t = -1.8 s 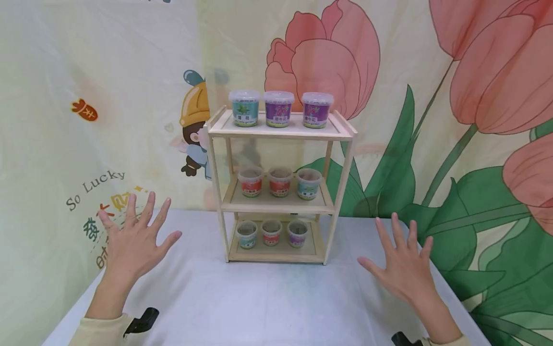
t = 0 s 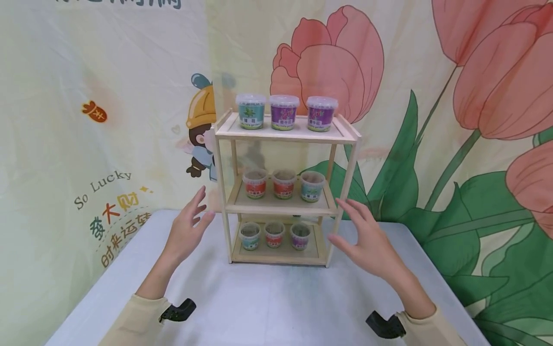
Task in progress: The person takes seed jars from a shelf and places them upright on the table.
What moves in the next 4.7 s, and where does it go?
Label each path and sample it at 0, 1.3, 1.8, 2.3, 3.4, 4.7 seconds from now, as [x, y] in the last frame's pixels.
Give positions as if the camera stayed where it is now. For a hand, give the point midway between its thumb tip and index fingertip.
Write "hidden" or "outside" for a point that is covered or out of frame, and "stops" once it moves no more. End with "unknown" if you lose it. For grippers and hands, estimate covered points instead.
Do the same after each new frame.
left hand: [206, 200] [222, 199] stops
right hand: [333, 218] [269, 119] [258, 107] [249, 106] [234, 106] [236, 107]

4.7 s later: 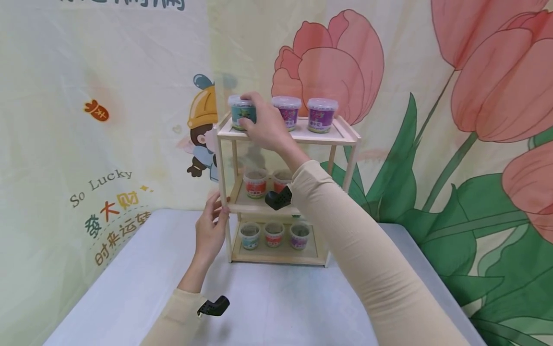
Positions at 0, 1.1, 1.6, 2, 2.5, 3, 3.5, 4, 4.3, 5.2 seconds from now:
teal seed jar: [243, 113] [244, 117] [254, 138] [254, 164] [260, 190] [260, 210] [256, 233] [250, 241] [245, 246] [237, 266]
right hand: [238, 108] [239, 113] [250, 137] [251, 162] [257, 191] [256, 213] [251, 236] [246, 245] [242, 250] [231, 273]

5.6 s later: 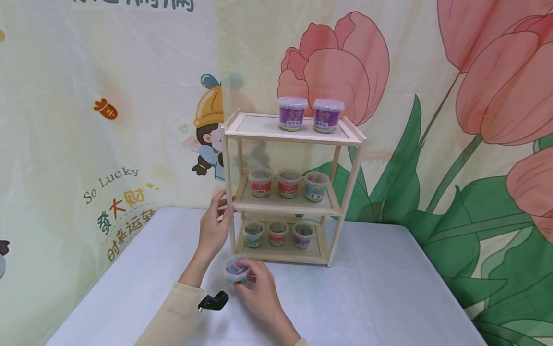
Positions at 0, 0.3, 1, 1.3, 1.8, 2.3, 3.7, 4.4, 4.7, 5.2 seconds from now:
right hand: [232, 276] [231, 279] [232, 281] [232, 281] [237, 281] [257, 243] [298, 108] [286, 108] [283, 110] [282, 112]

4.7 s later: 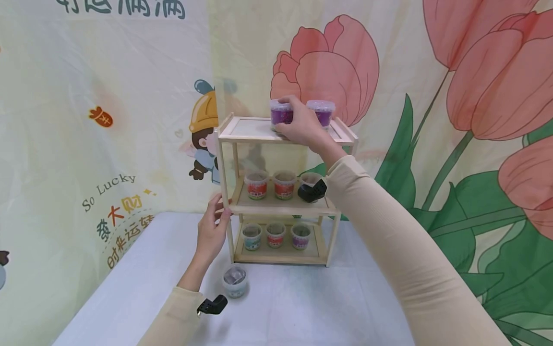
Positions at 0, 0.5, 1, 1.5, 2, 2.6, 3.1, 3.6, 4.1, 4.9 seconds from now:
purple seed jar: [282, 115] [281, 117] [280, 118] [278, 118] [277, 118] [277, 121] [278, 122] [278, 124] [281, 126] [284, 150]
right hand: [276, 112] [274, 115] [272, 115] [271, 117] [270, 119] [270, 121] [271, 122] [272, 125] [274, 127] [278, 150]

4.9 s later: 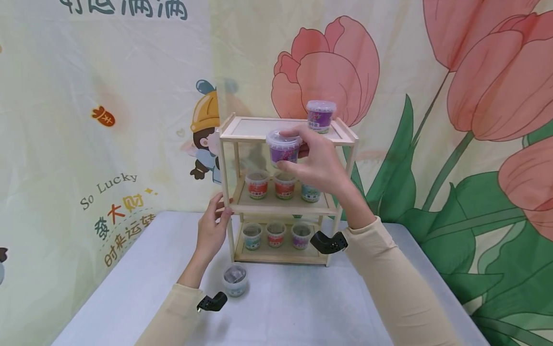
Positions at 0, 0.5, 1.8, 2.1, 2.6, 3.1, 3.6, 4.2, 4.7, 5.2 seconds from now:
purple seed jar: [284, 150] [282, 174] [281, 225] [278, 234] [275, 246] [272, 256] [269, 265] [267, 273] [264, 277] [264, 277]
right hand: [279, 150] [277, 175] [274, 227] [272, 238] [268, 252] [265, 261] [263, 269] [259, 277] stops

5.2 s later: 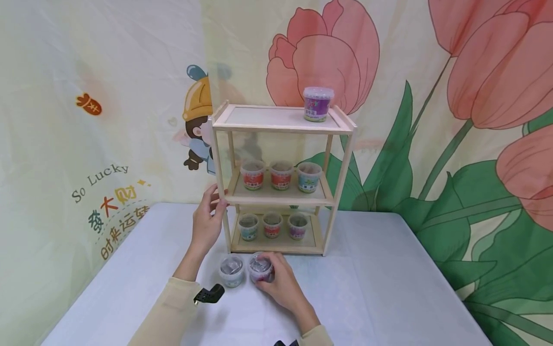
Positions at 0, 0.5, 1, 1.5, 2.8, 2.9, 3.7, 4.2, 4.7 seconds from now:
right hand: [255, 273] [254, 273] [254, 273] [267, 267] [326, 121] [328, 110] [312, 94] [310, 103] [311, 103]

